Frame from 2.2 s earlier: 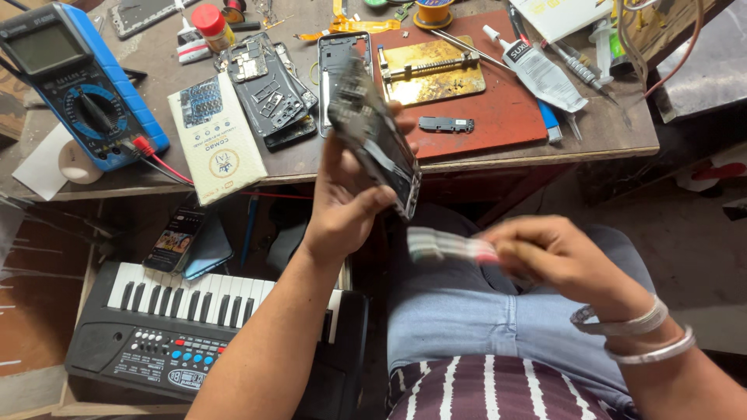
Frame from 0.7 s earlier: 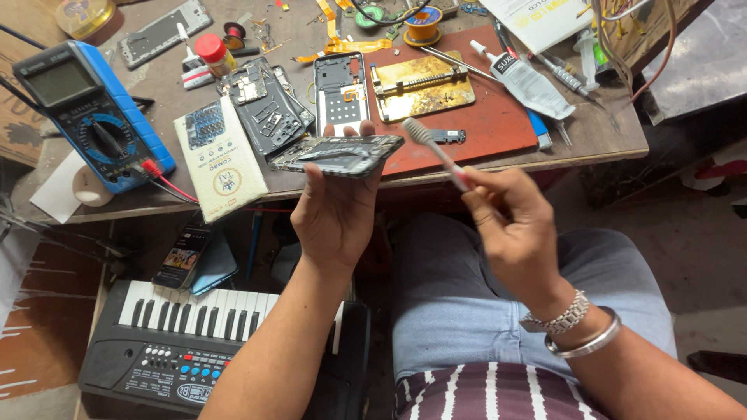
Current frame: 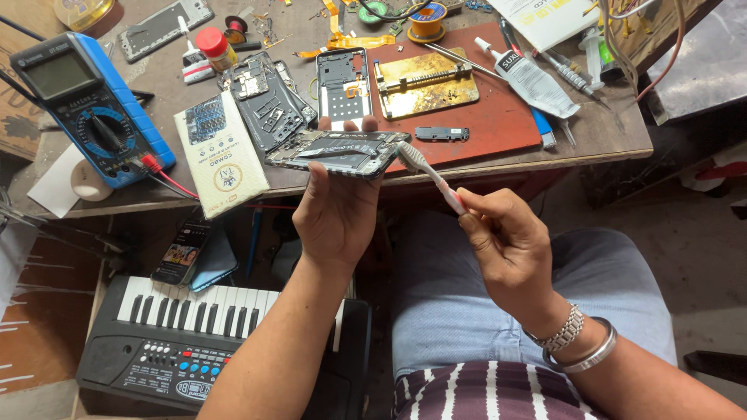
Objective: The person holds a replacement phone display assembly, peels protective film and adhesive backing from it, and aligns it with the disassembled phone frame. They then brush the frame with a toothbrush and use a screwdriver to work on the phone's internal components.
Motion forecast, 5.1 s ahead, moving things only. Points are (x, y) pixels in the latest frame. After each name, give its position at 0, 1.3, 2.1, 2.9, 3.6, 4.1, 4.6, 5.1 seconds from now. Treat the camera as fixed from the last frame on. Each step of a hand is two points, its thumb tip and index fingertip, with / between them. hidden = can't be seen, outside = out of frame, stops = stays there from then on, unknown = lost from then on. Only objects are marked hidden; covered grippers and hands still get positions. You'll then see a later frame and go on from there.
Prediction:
pink and white toothbrush: (449, 196) (486, 182) (420, 211) (421, 217) (413, 222) (532, 118) (470, 100) (458, 112)
left hand: (313, 167)/(327, 121) (311, 169)/(337, 121) (313, 165)/(343, 128) (310, 169)/(339, 126) (309, 170)/(340, 125) (336, 175)/(350, 113) (308, 154)/(355, 112) (373, 163)/(364, 118)
right hand: (462, 220)/(458, 199) (509, 206)/(472, 204) (444, 241)/(436, 214) (448, 241)/(429, 220) (435, 255)/(420, 238) (550, 140)/(552, 123) (477, 122)/(472, 96) (442, 134)/(448, 107)

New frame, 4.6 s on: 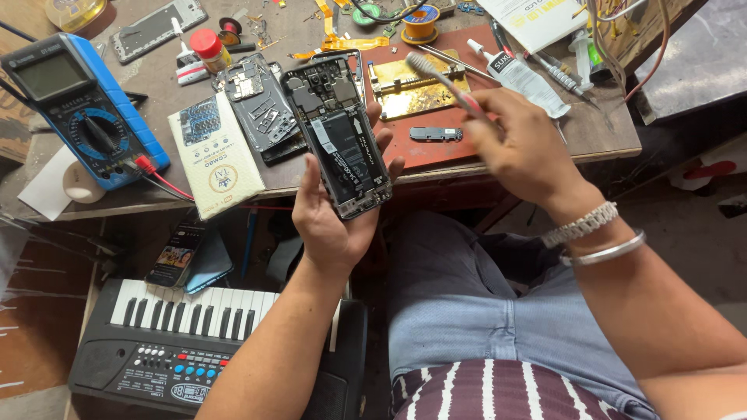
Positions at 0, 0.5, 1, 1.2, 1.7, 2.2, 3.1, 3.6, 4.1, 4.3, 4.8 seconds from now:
opened smartphone with exposed battery: (337, 138) (351, 153) (368, 154) (391, 167) (390, 166) (364, 153) stops
pink and white toothbrush: (463, 100) (452, 112) (494, 120) (502, 150) (487, 152) (467, 174) (441, 180) (435, 186) (426, 192) (426, 189) (448, 192)
small black phone speaker module: (435, 134) (431, 135) (436, 153) (435, 167) (411, 176) (397, 159) (387, 157) (386, 158) (393, 149) (394, 147) (390, 159)
left hand: (304, 154)/(350, 112) (368, 163)/(358, 119) (384, 163)/(379, 131) (400, 175)/(346, 114) (413, 188)/(404, 180) (392, 179)/(379, 180) stops
right hand: (470, 122)/(465, 97) (436, 134)/(442, 107) (462, 151)/(464, 126) (467, 172)/(476, 147) (465, 179)/(480, 140) (476, 203)/(461, 171) (460, 209)/(444, 178) (451, 215)/(435, 183) (454, 214)/(436, 181) (452, 211)/(438, 181) (461, 218)/(438, 195)

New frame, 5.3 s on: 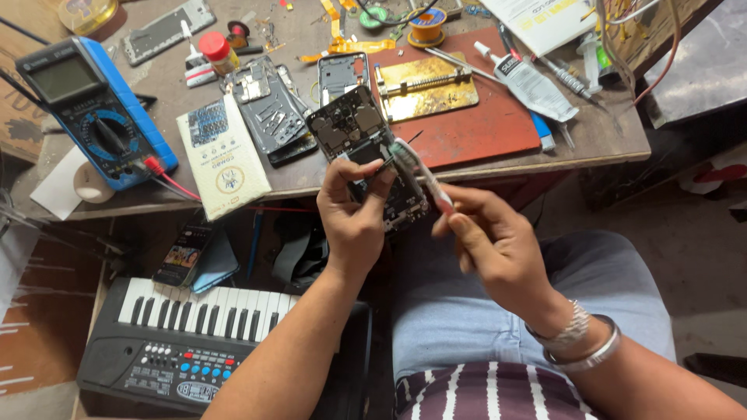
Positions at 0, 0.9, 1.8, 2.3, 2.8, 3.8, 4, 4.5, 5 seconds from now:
opened smartphone with exposed battery: (366, 156) (374, 161) (400, 172) (401, 167) (399, 157) (402, 159) (400, 160) (398, 159) (391, 155)
pink and white toothbrush: (441, 198) (513, 127) (512, 101) stops
small black phone speaker module: (397, 153) (400, 150) (429, 172) (481, 191) (449, 209) (420, 228) stops
left hand: (390, 174)/(376, 177) (387, 171)/(374, 174) (422, 186)/(413, 182) (364, 163)/(387, 124) (363, 154)/(421, 132) (371, 170)/(408, 127) (398, 225)/(398, 125) (402, 230)/(394, 124) (397, 228)/(391, 121)
right hand: (453, 220)/(435, 199) (519, 155)/(520, 129) (472, 151)/(445, 163) (496, 187)/(489, 174) (478, 217)/(475, 197) (437, 229)/(438, 215) (434, 224)/(449, 213) (430, 223)/(453, 213) (438, 216)/(448, 198)

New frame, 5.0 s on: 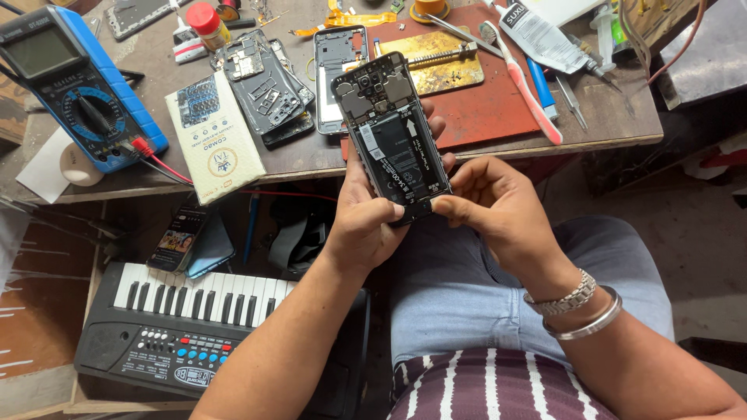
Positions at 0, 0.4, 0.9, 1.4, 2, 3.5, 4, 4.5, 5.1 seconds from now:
opened smartphone with exposed battery: (391, 138) (385, 136) (398, 126) (393, 117) (393, 121) (404, 123) (389, 116) (329, 102) (336, 125)
small black phone speaker module: (418, 210) (418, 207) (426, 199) (426, 189) (428, 194) (434, 198) (425, 190) (376, 168) (376, 184)
left hand: (397, 214)/(391, 101) (397, 214)/(382, 100) (421, 208)/(402, 109) (404, 208)/(409, 109) (407, 215)/(403, 106) (422, 216)/(412, 114) (411, 200)/(398, 106) (363, 179)/(336, 90) (364, 194)/(347, 111)
right hand: (439, 201)/(450, 183) (454, 190)/(440, 181) (454, 185)/(446, 179) (462, 180)/(443, 173) (462, 181)/(445, 174) (451, 185)/(453, 178) (446, 181)/(439, 171) (532, 123)/(535, 121) (599, 85)/(602, 69)

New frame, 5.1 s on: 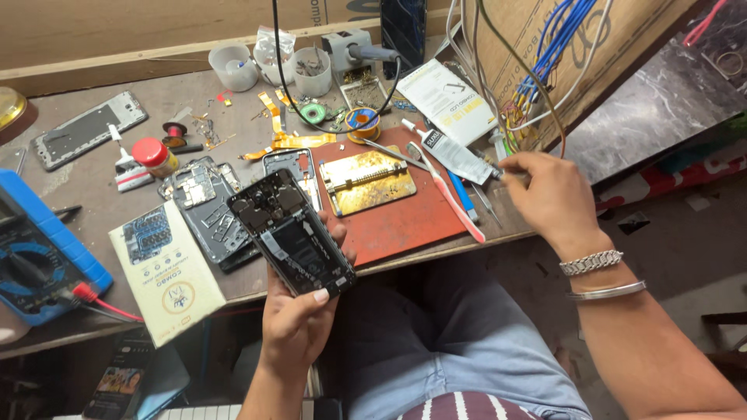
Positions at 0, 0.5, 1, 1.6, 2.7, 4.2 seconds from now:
opened smartphone with exposed battery: (292, 236) (265, 225) (300, 223) (327, 188) (337, 195) (336, 195)
small black phone speaker module: (335, 286) (315, 271) (342, 269) (369, 231) (378, 239) (376, 238)
silver precision screwdriver with pink cap: (493, 170) (499, 159) (487, 175) (440, 168) (425, 146) (428, 195)
left hand: (325, 298)/(300, 220) (304, 287)/(269, 208) (331, 285)/(306, 211) (360, 243)/(328, 172) (370, 246)/(338, 180) (367, 248)/(336, 180)
right hand: (505, 175)/(504, 161) (483, 167)/(495, 147) (507, 189)/(477, 161) (416, 172)/(421, 158) (413, 157)/(449, 106) (411, 209)/(452, 154)

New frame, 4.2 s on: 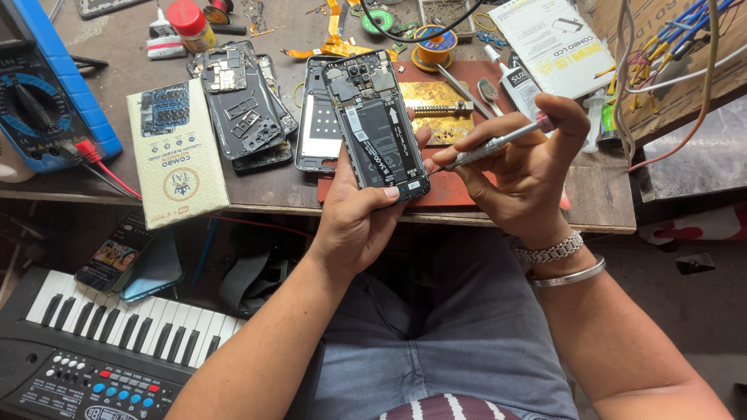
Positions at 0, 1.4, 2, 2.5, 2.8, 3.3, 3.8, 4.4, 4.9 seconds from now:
silver precision screwdriver with pink cap: (490, 146) (459, 165) (464, 161) (532, 89) (519, 93) (502, 100) (505, 99) (476, 157) (445, 176)
left hand: (395, 197)/(382, 112) (399, 189)/(385, 113) (380, 200)/(379, 106) (378, 196)/(385, 109) (369, 199)/(379, 109) (376, 199)/(381, 110) (374, 198)/(382, 107) (359, 180)/(384, 104) (358, 179)/(383, 103)
right hand: (457, 169)/(534, 108) (476, 158)/(509, 146) (477, 148)/(515, 132) (521, 99)/(617, 49) (506, 101)/(580, 61) (488, 108)/(552, 62) (491, 109)/(559, 62) (458, 172)/(545, 121) (431, 193)/(496, 142)

